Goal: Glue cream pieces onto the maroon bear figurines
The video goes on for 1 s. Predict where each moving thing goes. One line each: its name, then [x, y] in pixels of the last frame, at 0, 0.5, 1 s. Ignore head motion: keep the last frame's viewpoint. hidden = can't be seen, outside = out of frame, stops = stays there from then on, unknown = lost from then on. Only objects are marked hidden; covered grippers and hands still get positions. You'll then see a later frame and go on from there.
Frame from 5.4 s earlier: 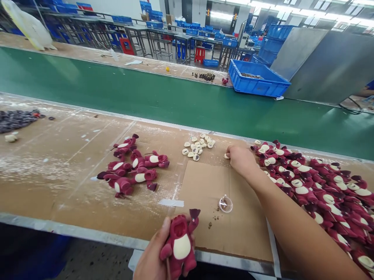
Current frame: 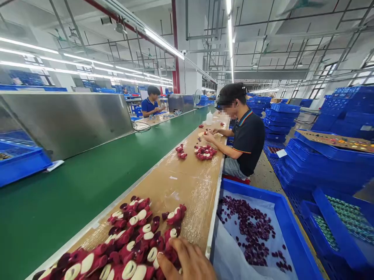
pile of maroon bear figurines: hidden [137, 247] [157, 228]

